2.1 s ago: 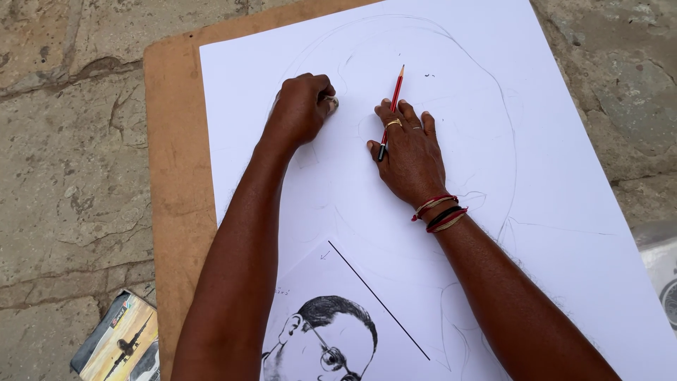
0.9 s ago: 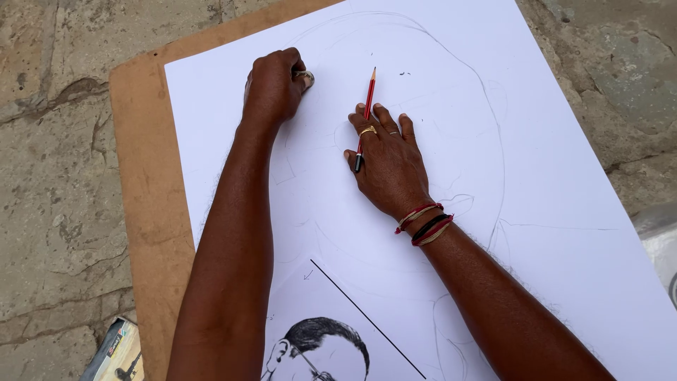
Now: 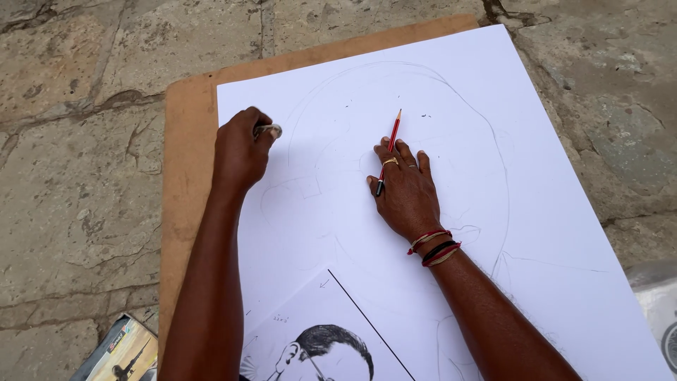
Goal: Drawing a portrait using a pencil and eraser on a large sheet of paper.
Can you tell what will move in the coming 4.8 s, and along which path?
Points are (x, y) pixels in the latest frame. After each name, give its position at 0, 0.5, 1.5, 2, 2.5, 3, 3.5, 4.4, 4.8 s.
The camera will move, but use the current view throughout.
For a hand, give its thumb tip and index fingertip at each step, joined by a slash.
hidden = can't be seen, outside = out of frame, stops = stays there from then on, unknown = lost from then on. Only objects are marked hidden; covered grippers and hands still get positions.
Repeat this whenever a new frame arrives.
red and black pencil: (389, 151) (365, 106) (350, 173) (353, 176) (356, 174) (354, 177) (356, 176) (596, 207) (594, 209)
small worn eraser: (272, 131) (306, 362) (268, 232) (287, 153) (299, 116) (299, 122) (346, 82) (208, 334) (212, 356)
large white sheet with pencil sketch: (418, 238) (418, 238) (418, 238) (418, 238) (418, 238) (418, 238) (418, 238) (395, 244) (384, 240)
printed reference portrait: (317, 358) outside outside outside outside outside outside outside outside
left hand: (278, 130)/(270, 128) (305, 366)/(305, 360) (267, 236)/(266, 225) (284, 154)/(279, 151) (297, 119)/(292, 114) (294, 122)/(292, 117) (342, 79)/(342, 73) (209, 338)/(202, 328) (215, 360)/(206, 349)
right hand: (373, 178)/(382, 149) (347, 148)/(360, 101) (339, 204)/(339, 176) (342, 207)/(342, 179) (344, 205)/(346, 176) (344, 208)/(345, 181) (346, 209)/(348, 178) (548, 214)/(581, 197) (560, 217)/(580, 195)

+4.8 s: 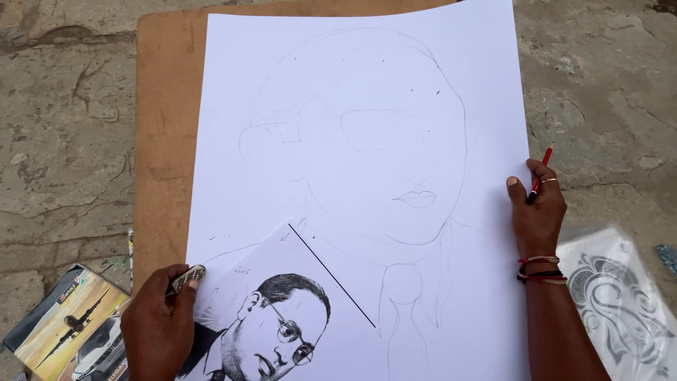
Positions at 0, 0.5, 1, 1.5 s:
red and black pencil: (541, 175) (472, 140) (336, 82) (465, 85)
small worn eraser: (189, 277) (190, 304) (281, 321) (282, 313)
printed reference portrait: (270, 333) (275, 347) (281, 339) (283, 339)
left hand: (193, 281)/(183, 271) (193, 310)/(185, 298) (278, 324)/(276, 307) (278, 316)/(277, 302)
right hand: (514, 180)/(531, 164) (437, 160)/(461, 131) (313, 123)/(329, 79) (461, 77)/(456, 70)

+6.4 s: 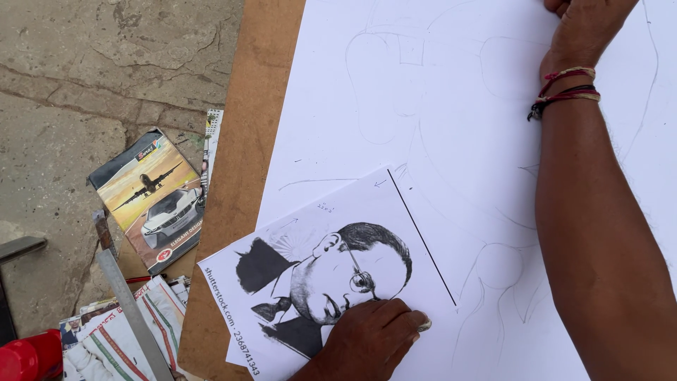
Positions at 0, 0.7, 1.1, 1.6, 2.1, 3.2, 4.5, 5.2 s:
red and black pencil: hidden outside outside outside outside (488, 270) (453, 241) (452, 245)
small worn eraser: (424, 325) (419, 325) (420, 320) (425, 313) (425, 314) (423, 307) (423, 307) (428, 305)
left hand: (415, 340)/(423, 323) (413, 336)/(416, 319) (413, 331)/(416, 314) (417, 329)/(423, 312) (416, 327)/(421, 311) (416, 323)/(422, 306) (416, 322)/(421, 306) (421, 323)/(426, 307)

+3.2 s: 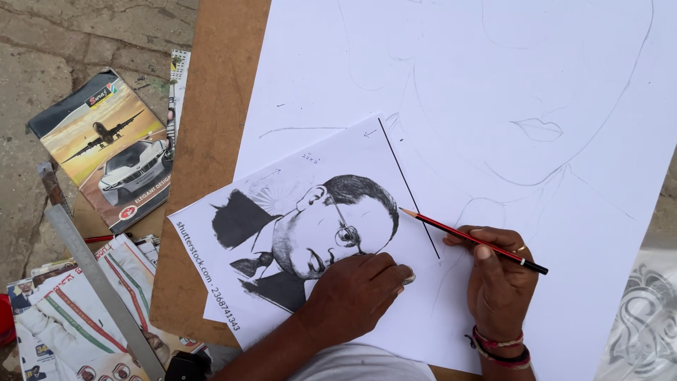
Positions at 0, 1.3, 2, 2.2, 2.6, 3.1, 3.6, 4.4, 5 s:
red and black pencil: (474, 241) (440, 212) (439, 216) (465, 178) outside outside outside outside outside
small worn eraser: (408, 278) (408, 279) (413, 277) (405, 289) (403, 293) (404, 295) (405, 294) stops
right hand: (486, 243)/(479, 232) (445, 214)/(439, 207) (443, 221)/(436, 212) (481, 173)/(472, 166) outside outside outside outside outside

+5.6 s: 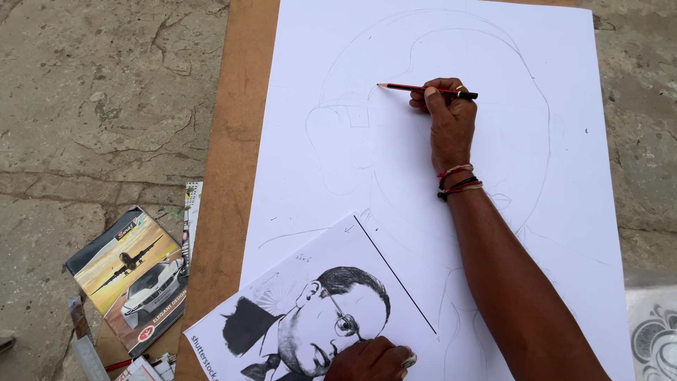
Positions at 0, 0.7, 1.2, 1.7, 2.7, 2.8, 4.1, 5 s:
red and black pencil: (426, 90) (464, 125) (455, 134) (457, 136) (457, 138) (457, 138) (364, 130) (647, 250)
small worn eraser: (408, 361) (372, 231) (423, 50) (416, 70) (378, 96) (379, 96) (335, 276) (337, 272)
left hand: (403, 369)/(405, 354) (375, 243)/(374, 227) (417, 52)/(419, 43) (406, 68)/(413, 60) (371, 96)/(371, 96) (373, 95)/(373, 93) (329, 278)/(333, 264) (331, 278)/(334, 265)
right hand: (430, 88)/(426, 88) (446, 134)/(450, 119) (435, 147)/(442, 132) (437, 148)/(443, 134) (438, 150)/(443, 137) (438, 150)/(443, 136) (345, 179)/(356, 127) (615, 246)/(634, 233)

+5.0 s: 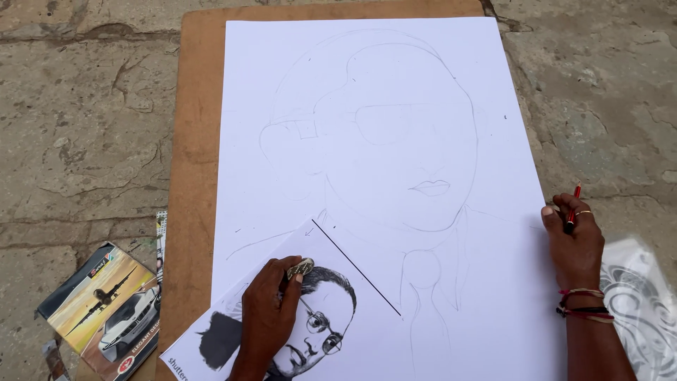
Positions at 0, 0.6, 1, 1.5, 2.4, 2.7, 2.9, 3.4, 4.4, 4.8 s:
red and black pencil: (573, 207) (489, 281) (415, 328) (416, 322) (403, 316) (388, 254) (407, 303) (411, 337) (408, 341) (417, 345)
small worn eraser: (301, 269) hidden hidden hidden (260, 331) (252, 344) (222, 339) (260, 334) (255, 352) (185, 372)
large white sheet with pencil sketch: (379, 178) (391, 227) stops
printed reference portrait: (294, 321) outside outside outside (299, 327) (284, 309) (269, 306) (269, 302) (263, 312) (270, 304)
left hand: (296, 275)/(299, 263) outside unknown
right hand: (548, 208)/(562, 194) (465, 300)/(471, 271) (397, 357)/(398, 324) (398, 354)/(401, 321) (387, 350)/(385, 304) (364, 295)/(373, 255) (381, 342)/(390, 298) (394, 376)/(392, 333) (393, 380)/(390, 341) (403, 376)/(402, 340)

